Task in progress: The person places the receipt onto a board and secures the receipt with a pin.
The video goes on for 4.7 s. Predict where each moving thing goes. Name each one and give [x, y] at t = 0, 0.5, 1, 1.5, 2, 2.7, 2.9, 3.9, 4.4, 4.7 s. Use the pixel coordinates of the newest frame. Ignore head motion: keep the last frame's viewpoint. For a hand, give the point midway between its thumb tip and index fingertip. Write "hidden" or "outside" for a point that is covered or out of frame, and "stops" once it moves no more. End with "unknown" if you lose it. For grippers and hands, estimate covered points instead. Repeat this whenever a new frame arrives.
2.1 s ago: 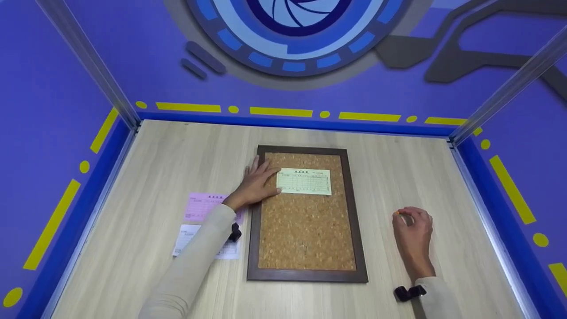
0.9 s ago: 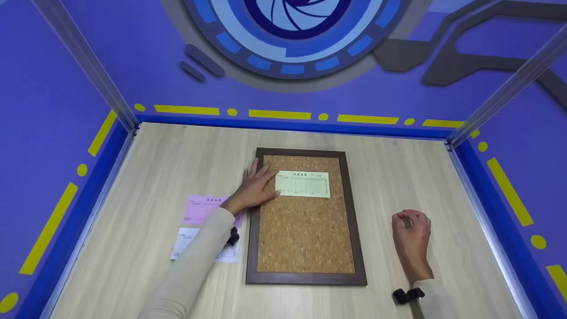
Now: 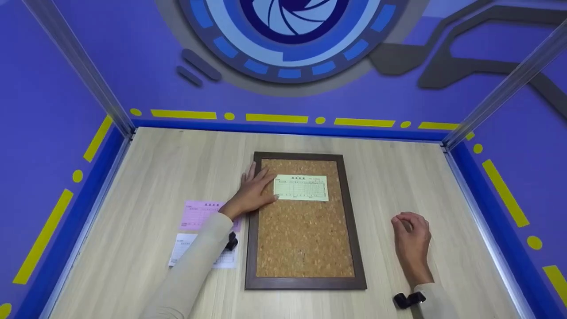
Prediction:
orange push pin: hidden hidden hidden hidden hidden hidden hidden [360, 189] [351, 189] [344, 186]
right hand: [398, 222] [398, 221] [398, 222] [398, 222] [398, 223] [395, 218] [389, 211] [361, 195] [352, 192] [345, 189]

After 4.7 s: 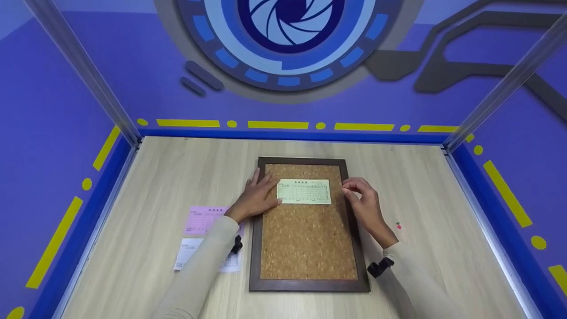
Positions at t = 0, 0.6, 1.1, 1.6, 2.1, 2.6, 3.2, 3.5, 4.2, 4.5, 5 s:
orange push pin: [345, 190] [332, 187] [326, 187] [321, 188] [318, 187] [313, 183] [310, 182] [309, 182] [305, 181] stops
right hand: [346, 192] [333, 191] [328, 191] [322, 192] [320, 190] [317, 187] [313, 186] [311, 186] [307, 184] stops

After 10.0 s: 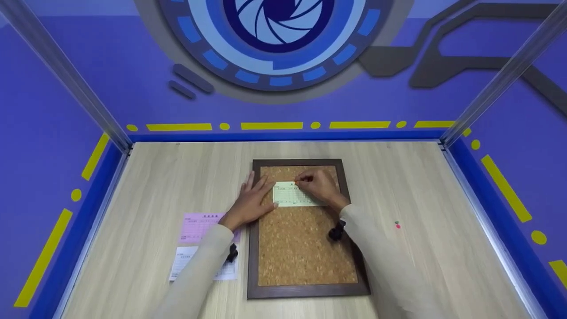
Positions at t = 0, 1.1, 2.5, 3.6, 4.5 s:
right hand: [299, 185] [300, 186] [320, 188] [338, 214] [346, 216]

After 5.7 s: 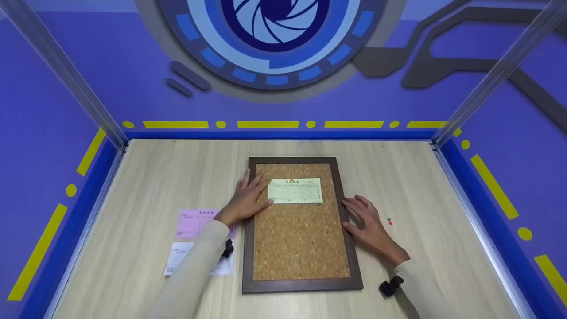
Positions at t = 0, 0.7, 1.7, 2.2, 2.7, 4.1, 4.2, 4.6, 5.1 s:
left hand: [274, 193] [272, 192] [260, 190] [254, 196] [245, 200] [226, 207] [225, 207] [218, 207] [210, 212]

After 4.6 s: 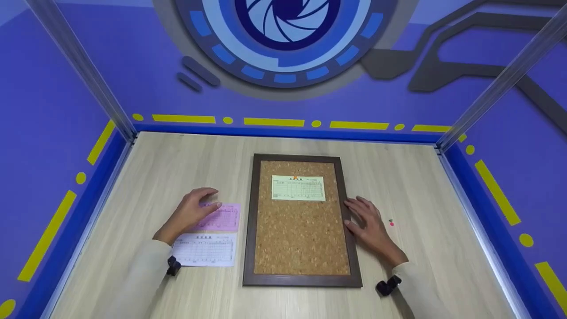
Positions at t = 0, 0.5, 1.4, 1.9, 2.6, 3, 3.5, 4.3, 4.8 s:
left hand: [222, 201] [214, 205] [200, 206] [195, 206] [193, 206] [191, 205] [190, 208] [189, 211] [187, 207]

